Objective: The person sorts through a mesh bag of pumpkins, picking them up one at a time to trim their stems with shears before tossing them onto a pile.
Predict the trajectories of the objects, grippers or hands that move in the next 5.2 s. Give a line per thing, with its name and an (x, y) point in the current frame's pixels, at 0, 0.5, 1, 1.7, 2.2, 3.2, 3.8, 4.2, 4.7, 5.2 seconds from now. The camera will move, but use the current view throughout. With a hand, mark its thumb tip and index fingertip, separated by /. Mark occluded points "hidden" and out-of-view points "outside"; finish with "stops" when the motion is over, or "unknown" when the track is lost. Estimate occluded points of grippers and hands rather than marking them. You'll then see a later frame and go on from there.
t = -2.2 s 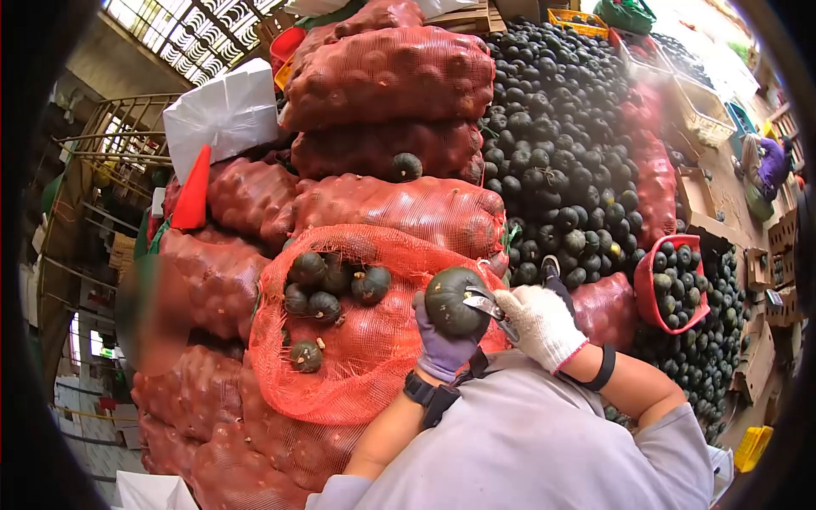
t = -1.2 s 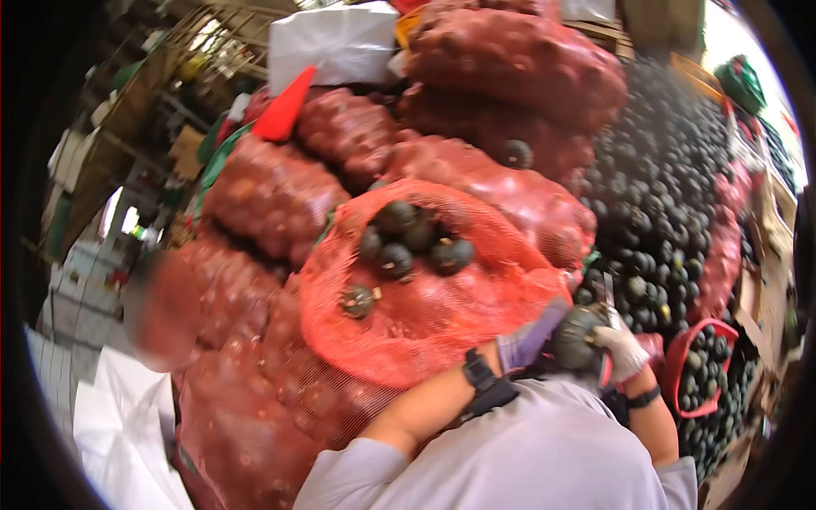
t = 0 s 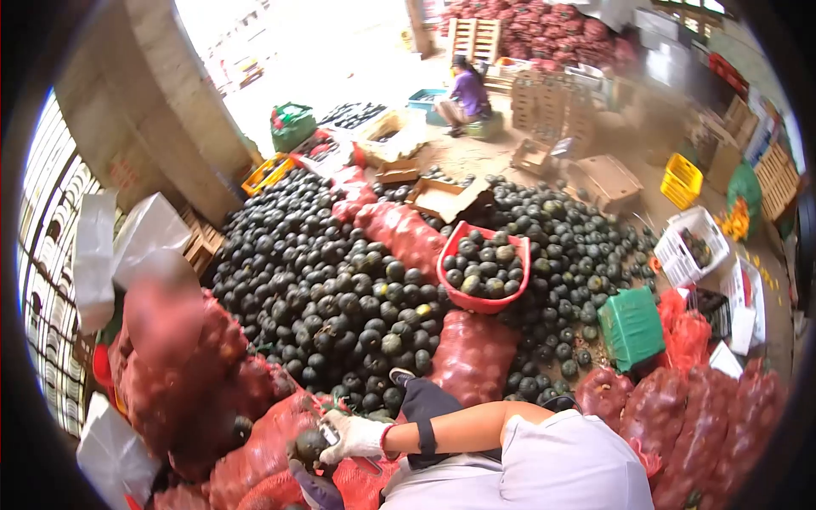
metal shears with red handles: (326, 431) (582, 303) (451, 252) hidden hidden (330, 509) (330, 470) (422, 363) (429, 327) (354, 439)
open red mesh bag: (351, 487) (351, 487) (351, 487) outside outside stops
dark green pumpkin: (310, 448) (587, 283) hidden hidden hidden hidden hidden hidden hidden hidden
yellow-patched green pumpkin: outside outside outside outside outside outside (342, 492) (403, 369) hidden hidden
left hand: (290, 465)/(299, 452) (303, 428)/(322, 412) (270, 489)/(281, 481) outside outside outside (306, 494)/(303, 479) outside outside outside/(294, 495)
right hand: (326, 459)/(328, 427) (607, 280)/(593, 277) (417, 269)/(419, 271) (412, 360)/(415, 366) (410, 370)/(416, 377) outside/(327, 507) (340, 483)/(328, 479) (409, 355)/(403, 355) (414, 323)/(421, 330) (357, 456)/(340, 440)

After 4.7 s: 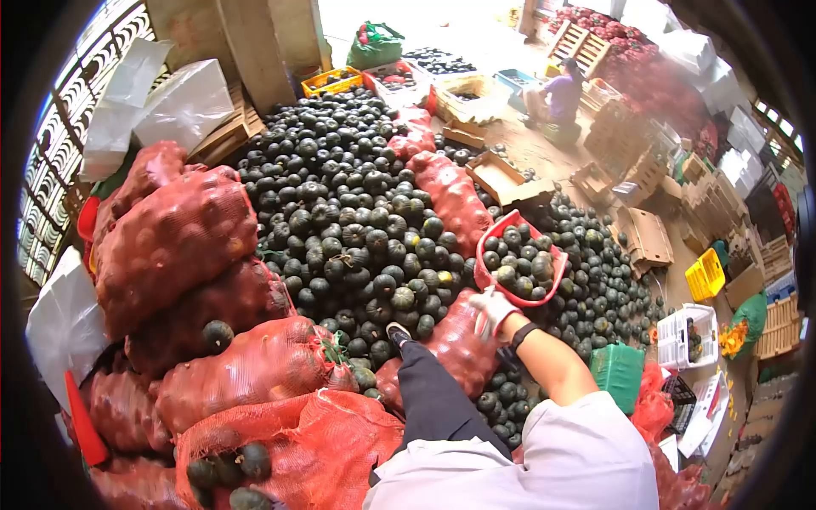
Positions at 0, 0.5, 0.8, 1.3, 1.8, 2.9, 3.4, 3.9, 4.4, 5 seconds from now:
metal shears with red handles: (486, 306) (383, 407) (353, 457) (344, 457) (342, 411) (443, 368) (475, 377) (388, 370) (361, 399) (536, 340)
dark green pumpkin: (250, 501) (283, 477) (304, 482) (312, 469) (310, 465) hidden hidden hidden hidden hidden
dark green ribbed pumpkin: (203, 473) (203, 473) (203, 473) (203, 473) (203, 473) (203, 473) (194, 466) (243, 471) (300, 468) (542, 300)
left hand: (239, 508)/(238, 493) (266, 482)/(281, 451) (277, 502)/(286, 458) (286, 479)/(301, 448) (280, 479)/(296, 445) (213, 480)/(216, 481) (202, 456)/(181, 469) (228, 491)/(232, 452) (267, 462)/(295, 432) (272, 444)/(246, 440)
right hand: (473, 297)/(475, 306) (379, 427)/(362, 403) (371, 465)/(347, 447) (363, 456)/(346, 447) (332, 438)/(330, 416) (432, 347)/(434, 355) (465, 348)/(469, 356) (375, 369)/(381, 362) (352, 422)/(347, 399) (560, 313)/(545, 311)

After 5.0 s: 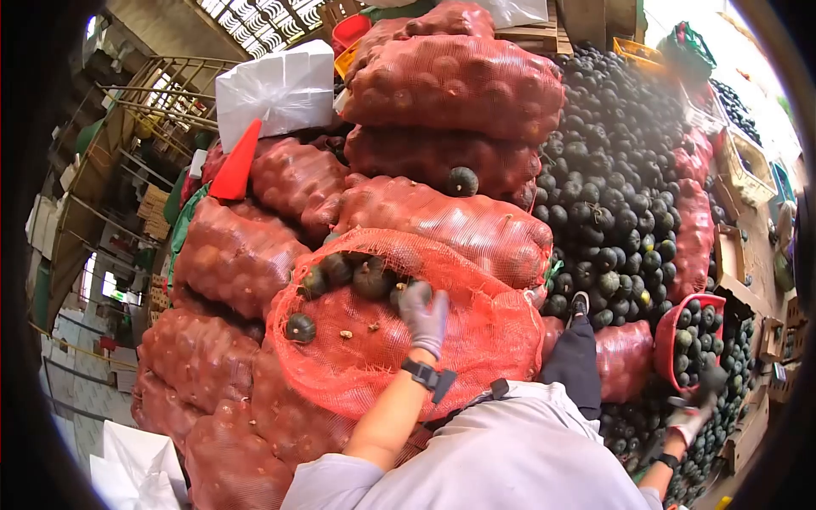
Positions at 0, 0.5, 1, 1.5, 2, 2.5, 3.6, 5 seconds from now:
metal shears with red handles: (680, 404) (657, 379) (662, 368) (642, 357) (627, 353) (621, 361) (598, 298) (525, 269)
dark green pumpkin: (408, 300) (440, 326) (554, 62) hidden hidden hidden hidden hidden
left hand: (448, 299)/(428, 277) (433, 316)/(429, 305) (428, 284)/(433, 286) (407, 263)/(392, 268) (393, 343)/(394, 342) (469, 363)/(464, 330) (361, 313)/(357, 314) (346, 319)/(345, 314)
right hand: (709, 401)/(703, 389) (691, 368)/(677, 375) (697, 353)/(684, 358) (675, 333)/(664, 350) (656, 323)/(646, 339) (648, 333)/(638, 346) (589, 318)/(587, 299) (511, 291)/(515, 270)

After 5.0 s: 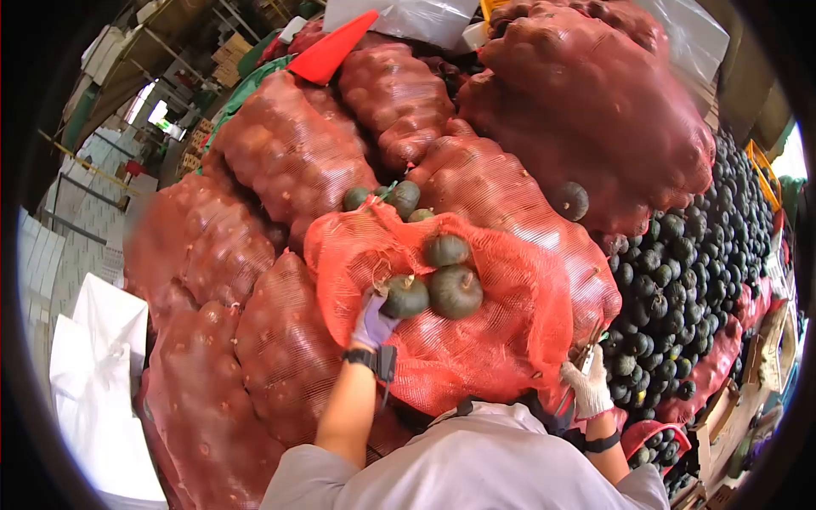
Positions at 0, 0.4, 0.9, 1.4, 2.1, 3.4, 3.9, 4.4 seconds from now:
metal shears with red handles: (589, 354) (585, 368) (574, 391) (557, 378) (551, 465) (592, 493) (588, 468) (563, 499)
small dark green pumpkin: hidden hidden hidden (382, 326) (462, 441) (607, 478) hidden hidden
gray-green striped pumpkin: (404, 296) (407, 278) (407, 278) (407, 278) (407, 278) (407, 278) (407, 278) (401, 268)
left hand: (383, 290)/(383, 281) (358, 277)/(366, 281) (339, 258)/(328, 256) (393, 333)/(376, 311) (430, 415)/(477, 410) (478, 334)/(483, 316) (318, 306)/(328, 299) (415, 273)/(389, 247)
right hand: (564, 368)/(579, 347) (563, 372)/(580, 349) (549, 400)/(570, 378) (531, 388)/(550, 366) (538, 465)/(555, 446) (612, 485)/(608, 479) (596, 458)/(597, 459) (584, 487)/(577, 488)

